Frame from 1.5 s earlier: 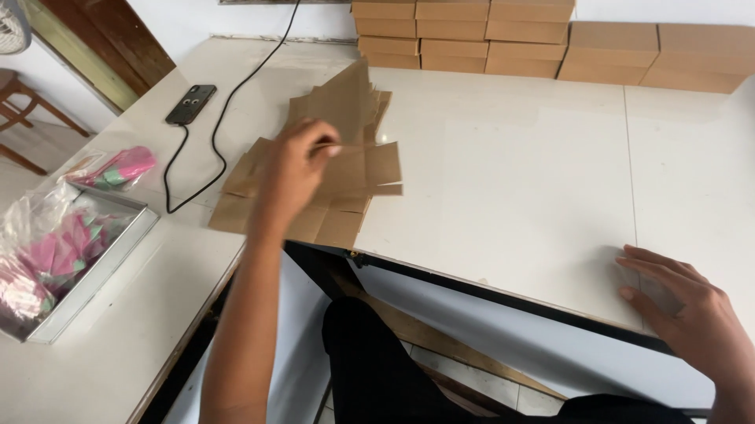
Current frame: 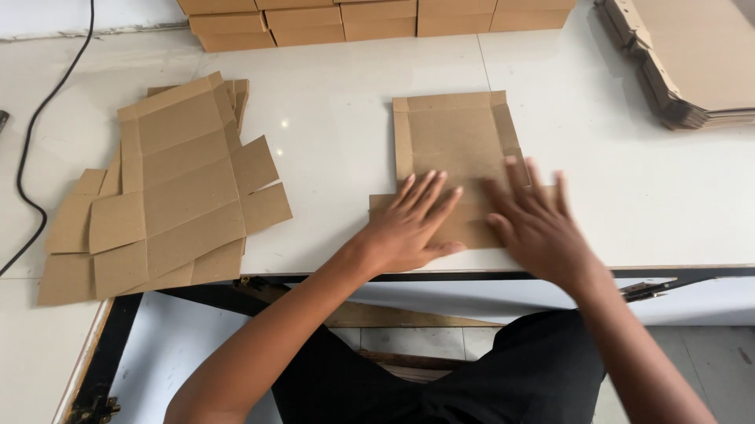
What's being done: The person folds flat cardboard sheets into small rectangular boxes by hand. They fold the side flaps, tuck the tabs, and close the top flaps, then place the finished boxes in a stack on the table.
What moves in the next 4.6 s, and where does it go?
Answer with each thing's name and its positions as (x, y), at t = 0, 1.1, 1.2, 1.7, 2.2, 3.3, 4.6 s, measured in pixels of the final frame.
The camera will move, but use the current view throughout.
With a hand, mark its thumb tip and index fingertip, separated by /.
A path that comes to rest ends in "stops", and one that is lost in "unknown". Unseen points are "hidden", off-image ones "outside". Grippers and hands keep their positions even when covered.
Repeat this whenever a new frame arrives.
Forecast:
brown cardboard box blank: (458, 171) (454, 188) (448, 185) (451, 176) (446, 170) (449, 178) (454, 175)
left hand: (466, 249)/(459, 189) (434, 263)/(441, 240) (428, 247)/(411, 256) (408, 193)/(383, 169) (432, 192)/(433, 161) (423, 211)/(413, 174) (436, 162)/(434, 147)
right hand: (482, 217)/(486, 180) (504, 264)/(492, 244) (498, 242)/(512, 239) (484, 196)/(469, 151) (449, 203)/(444, 164) (507, 196)/(503, 161) (493, 169)/(481, 141)

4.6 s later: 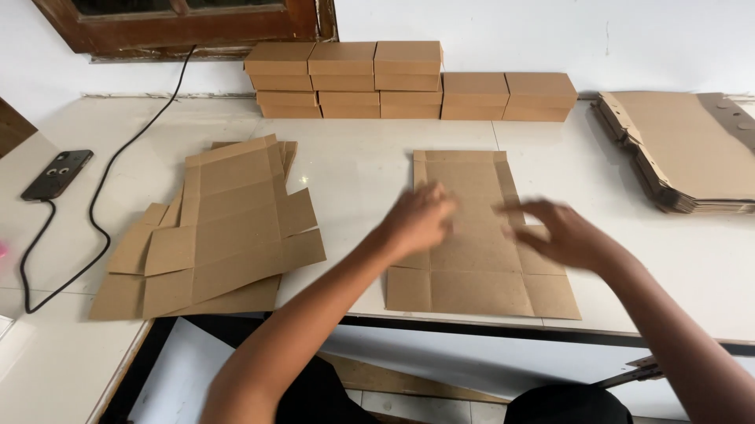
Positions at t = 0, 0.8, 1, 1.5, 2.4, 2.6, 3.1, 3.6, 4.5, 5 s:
brown cardboard box blank: (472, 236) (474, 244) (473, 245) (480, 246) (473, 247) stops
left hand: (456, 224)/(454, 210) (459, 178)/(457, 163) (452, 182)/(454, 156) (439, 165)/(437, 157) (432, 187)/(433, 181) (442, 224)/(454, 184) (479, 218)/(469, 181) (461, 199)/(469, 183) (435, 193)/(429, 174) (448, 222)/(454, 195)
right hand: (507, 233)/(497, 209) (468, 174)/(470, 170) (447, 175)/(455, 160) (488, 166)/(491, 163) (500, 182)/(499, 181) (496, 213)/(494, 213) (480, 219)/(464, 206) (484, 218)/(460, 210) (483, 208)/(482, 183) (489, 229)/(483, 183)

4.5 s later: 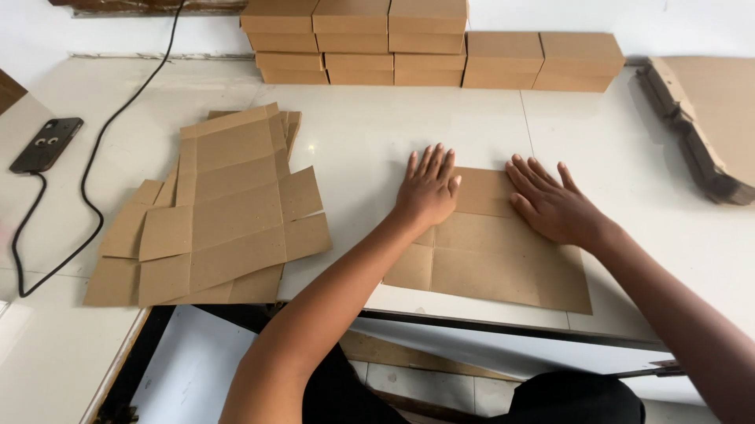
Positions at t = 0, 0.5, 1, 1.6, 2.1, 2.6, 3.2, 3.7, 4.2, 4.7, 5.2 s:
brown cardboard box blank: (490, 239) (493, 242) (484, 227) (482, 224) (479, 232) (483, 229) (471, 232) (475, 231) (481, 233) (489, 226) (487, 223)
left hand: (457, 178)/(451, 155) (471, 213)/(478, 181) (443, 140)/(449, 147) (432, 217)/(409, 194) (423, 294)/(406, 276) (441, 319)/(447, 280) (436, 323)/(437, 315) (441, 323)/(436, 321) (428, 263)/(394, 210) (455, 289)/(455, 279) (455, 288)/(453, 267)
right hand: (510, 197)/(510, 167) (517, 223)/(513, 170) (488, 233)/(482, 179) (487, 224)/(486, 185) (488, 226)/(486, 186) (446, 310)/(433, 258) (446, 365)/(425, 288) (450, 348)/(426, 288) (448, 333)/(443, 289) (457, 301)/(431, 257) (449, 281)/(429, 239)

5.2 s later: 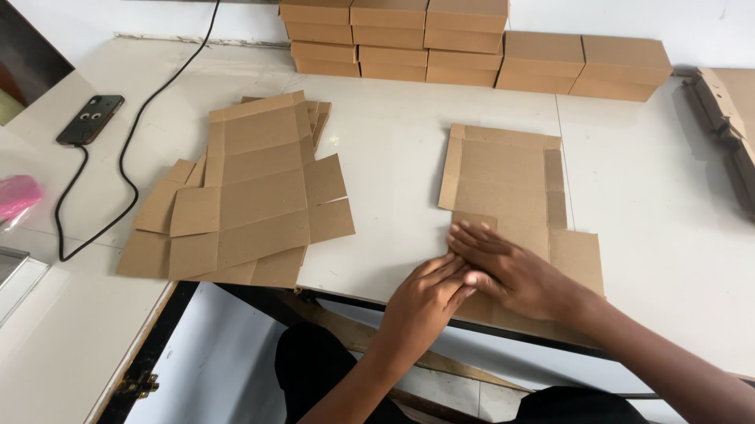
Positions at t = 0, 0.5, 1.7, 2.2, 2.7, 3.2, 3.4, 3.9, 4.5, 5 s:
left hand: (472, 288)/(472, 266) (475, 251)/(435, 205) (491, 251)/(474, 215) (493, 194)/(460, 175) (494, 197)/(475, 168) (496, 205)/(475, 172) (493, 205)/(474, 173) (493, 203)/(474, 175) (498, 206)/(475, 176) (493, 201)/(478, 178)
right hand: (467, 280)/(448, 236) (475, 236)/(464, 215) (461, 216)/(452, 200) (467, 202)/(461, 180) (509, 178)/(492, 168) (470, 157)/(470, 139) (490, 152)/(484, 143) (466, 152)/(460, 135) (472, 144)/(471, 138) (461, 151)/(468, 137)

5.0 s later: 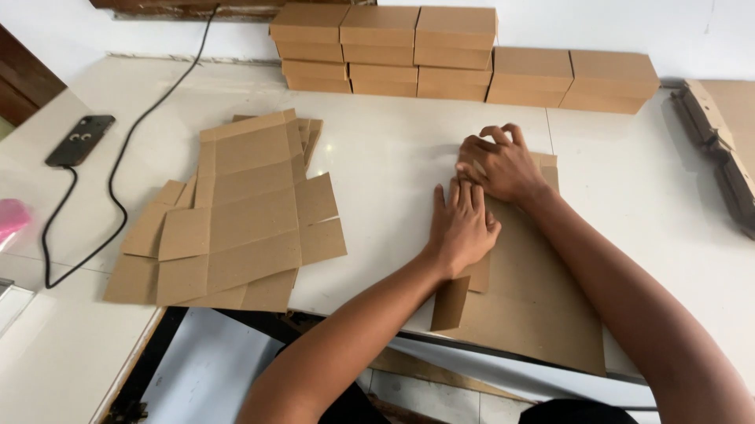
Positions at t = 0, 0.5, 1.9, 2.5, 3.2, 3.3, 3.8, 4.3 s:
brown cardboard box blank: (516, 250) (515, 253) (521, 250) (533, 264) stops
left hand: (491, 218)/(475, 195) (509, 214)/(478, 174) (531, 184)/(520, 160) (526, 180)/(522, 161) (525, 183)/(520, 162) (526, 182)/(520, 161) (522, 179)/(521, 162) (527, 185)/(532, 165)
right hand: (457, 168)/(464, 153) (454, 166)/(458, 155) (546, 175)/(569, 121) (542, 169)/(530, 157) (523, 168)/(529, 153) (525, 170)/(528, 165) (542, 181)/(532, 168) (531, 181)/(534, 158)

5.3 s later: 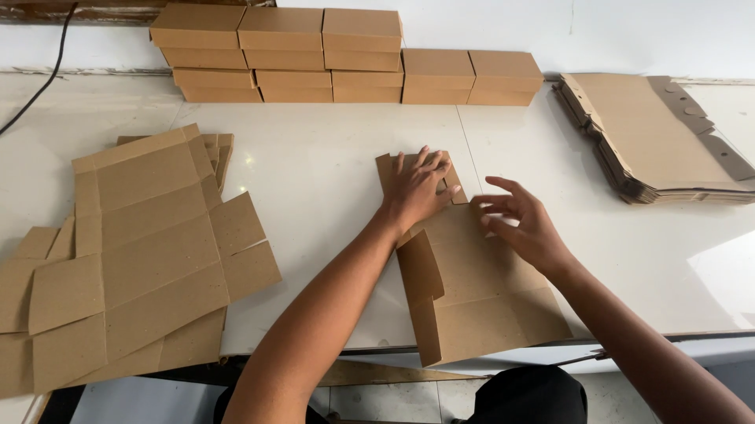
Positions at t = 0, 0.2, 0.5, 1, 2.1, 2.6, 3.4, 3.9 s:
brown cardboard box blank: (462, 253) (460, 254) (459, 254) (456, 256) (449, 257) (447, 260) (448, 255) (432, 245)
left hand: (458, 187)/(453, 164) (459, 188)/(462, 174) (466, 202)/(462, 172) (465, 203)/(461, 171) (466, 216)/(472, 192) (474, 249)/(476, 193) (469, 240)/(475, 194) (464, 230)/(473, 195)
right hand: (479, 226)/(482, 177) (478, 225)/(466, 209) (472, 218)/(471, 194) (470, 255)/(471, 224) (473, 271)/(479, 233) (493, 296)/(483, 261) (562, 327)/(581, 260) (489, 303)/(484, 260)

